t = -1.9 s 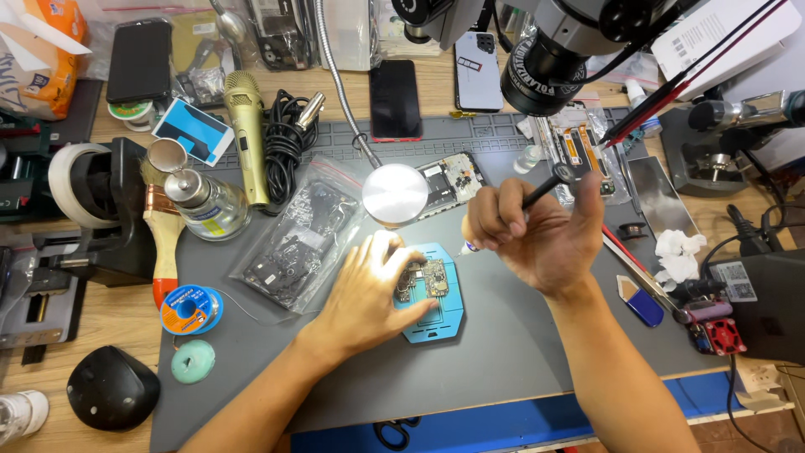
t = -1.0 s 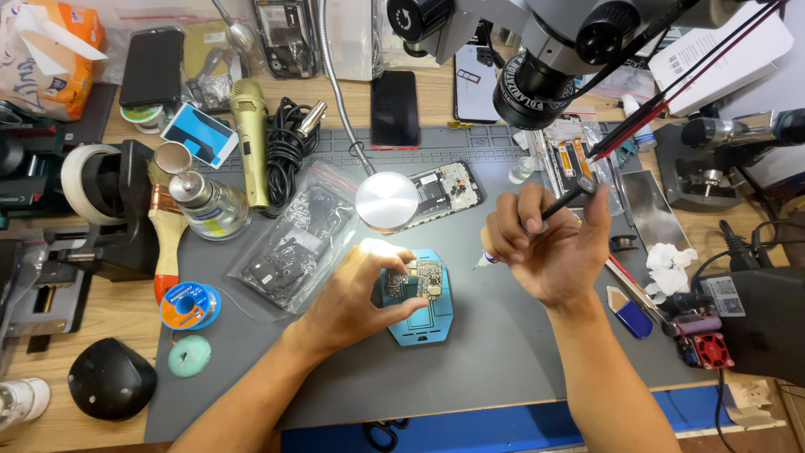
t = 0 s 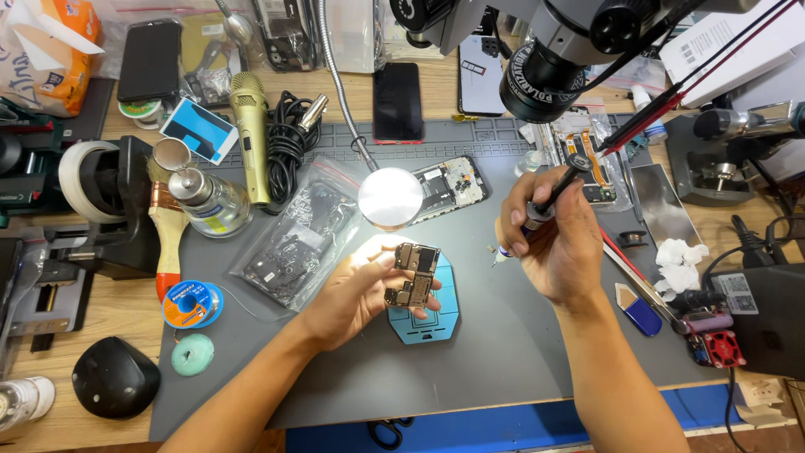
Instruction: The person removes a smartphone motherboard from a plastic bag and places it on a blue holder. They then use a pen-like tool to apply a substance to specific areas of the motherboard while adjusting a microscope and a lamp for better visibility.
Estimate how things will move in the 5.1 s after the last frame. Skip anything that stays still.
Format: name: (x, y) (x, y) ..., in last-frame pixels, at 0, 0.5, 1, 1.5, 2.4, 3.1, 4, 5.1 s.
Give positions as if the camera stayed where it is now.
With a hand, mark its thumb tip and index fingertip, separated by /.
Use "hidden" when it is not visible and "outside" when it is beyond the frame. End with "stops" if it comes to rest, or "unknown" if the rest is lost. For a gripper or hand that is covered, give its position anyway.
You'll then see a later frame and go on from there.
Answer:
smartphone motherboard: (413, 274) (412, 268) (412, 270) (411, 269) (418, 294) stops
flux syringe with black plunger: (536, 216) (537, 216) (537, 215) (538, 215) (518, 223) (511, 246) (508, 255) (499, 260)
left hand: (393, 261)/(416, 254) (391, 258)/(419, 247) (392, 257)/(419, 247) (392, 256)/(424, 250) (426, 308)/(430, 269) (420, 308)/(415, 264) (421, 307)/(406, 271) (422, 309)/(406, 273)
right hand: (578, 183)/(541, 198) (581, 182)/(543, 198) (578, 184)/(540, 198) (575, 188)/(540, 195) (592, 197)/(518, 222) (607, 224)/(525, 268) (595, 229)/(532, 269) (573, 233)/(525, 272)

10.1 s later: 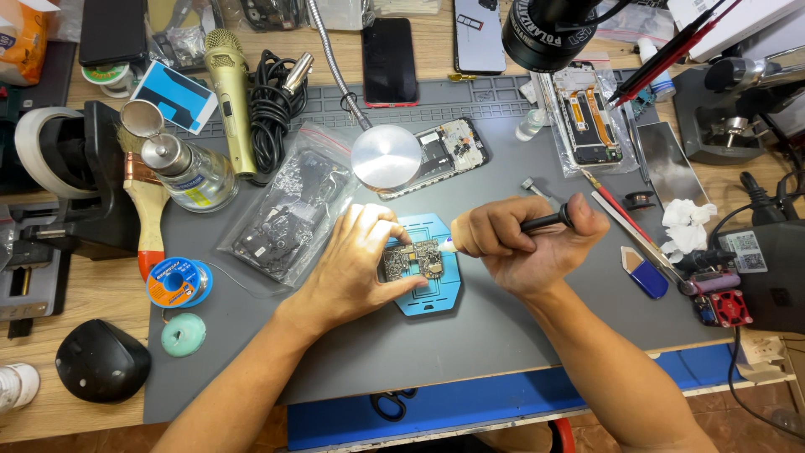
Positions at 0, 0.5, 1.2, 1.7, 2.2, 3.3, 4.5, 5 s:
flux syringe with black plunger: (503, 230) (505, 227) (506, 250) (491, 277) stops
small gold circuit board piece: (462, 78) (462, 78) (462, 78) (462, 78) (462, 78) (462, 78) (460, 77) (435, 153)
left hand: (421, 278)/(405, 242) (423, 277)/(405, 243) (377, 228)/(373, 218) (382, 226)/(378, 216) (380, 227)/(378, 217) (382, 230)/(381, 220) stops
right hand: (586, 202)/(534, 241) (582, 197)/(532, 239) (490, 263)/(492, 228) (589, 135)/(593, 131) (533, 100)/(539, 53) (529, 103)/(542, 58) (481, 102)/(470, 93) (447, 156)/(434, 140)

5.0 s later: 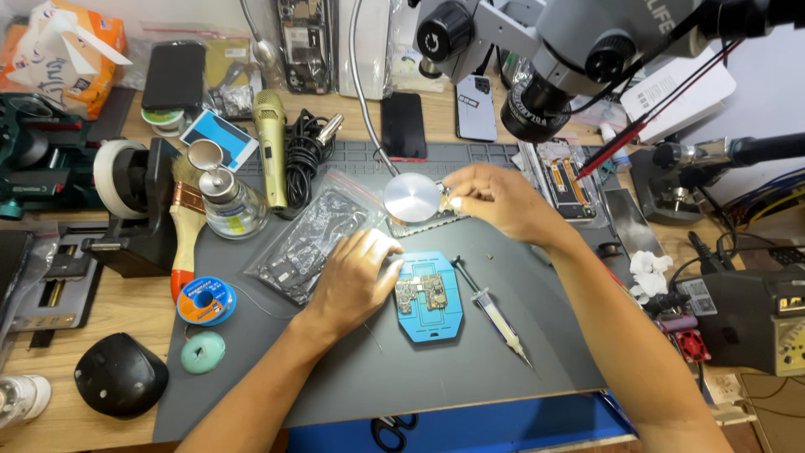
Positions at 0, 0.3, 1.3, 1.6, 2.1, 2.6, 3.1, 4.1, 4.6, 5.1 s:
small gold circuit board piece: (447, 199) (423, 257) (433, 264) (429, 270) (429, 267) (429, 267) (435, 260) (429, 267) stops
left hand: (399, 263)/(399, 252) (414, 268)/(415, 250) (415, 294)/(406, 276) (412, 292)/(404, 276) (412, 293)/(406, 275) (412, 292)/(407, 273) (408, 285)/(405, 268) (409, 275)/(418, 261) (416, 272)/(417, 254) (409, 271)/(416, 253)
right hand: (455, 202)/(444, 189) (436, 257)/(429, 242) (447, 266)/(445, 260) (442, 268)/(441, 264) (440, 267)/(439, 262) (443, 269)/(441, 263) (454, 259)/(451, 251) (443, 259)/(439, 260) (443, 262)/(440, 253) (443, 266)/(441, 257)

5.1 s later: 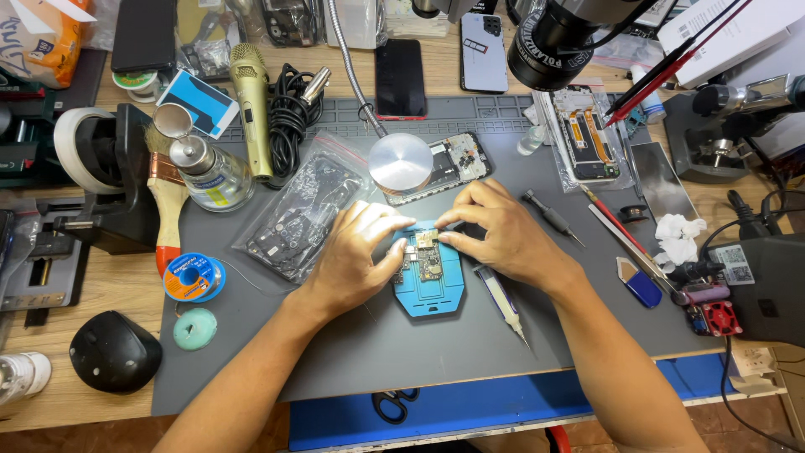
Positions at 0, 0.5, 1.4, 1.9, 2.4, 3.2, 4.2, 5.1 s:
flux syringe with black plunger: (489, 279) (489, 279) (489, 279) (518, 230) (498, 222) (491, 232) (493, 232) (495, 226)
left hand: (405, 242)/(413, 223) (408, 244)/(411, 233) (394, 237)/(410, 228) stops
right hand: (442, 236)/(440, 227) (443, 240)/(442, 226) (471, 250)/(477, 218) (521, 246)/(497, 215) (580, 182)/(519, 234) (555, 199)/(516, 242) (553, 200)/(517, 241) (559, 189)/(519, 236)

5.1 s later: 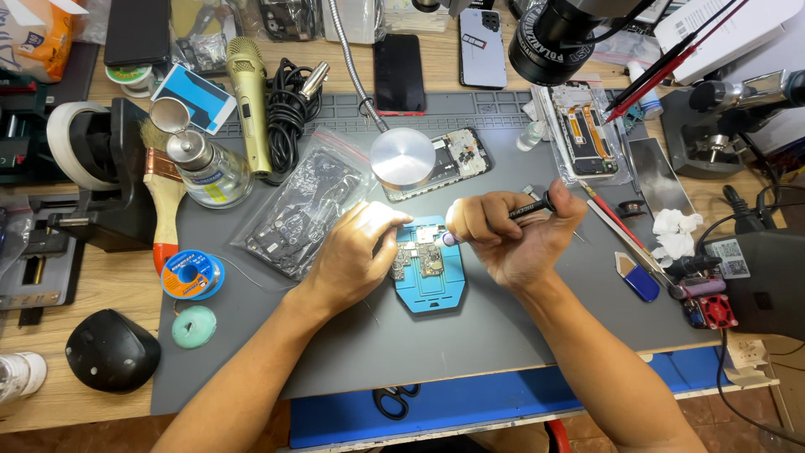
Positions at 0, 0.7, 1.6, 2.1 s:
flux syringe with black plunger: (498, 220) (497, 220) (530, 196) (526, 256)
right hand: (562, 183)/(522, 230) (559, 181)/(520, 229) (581, 174)/(534, 169) (542, 258)/(528, 240)

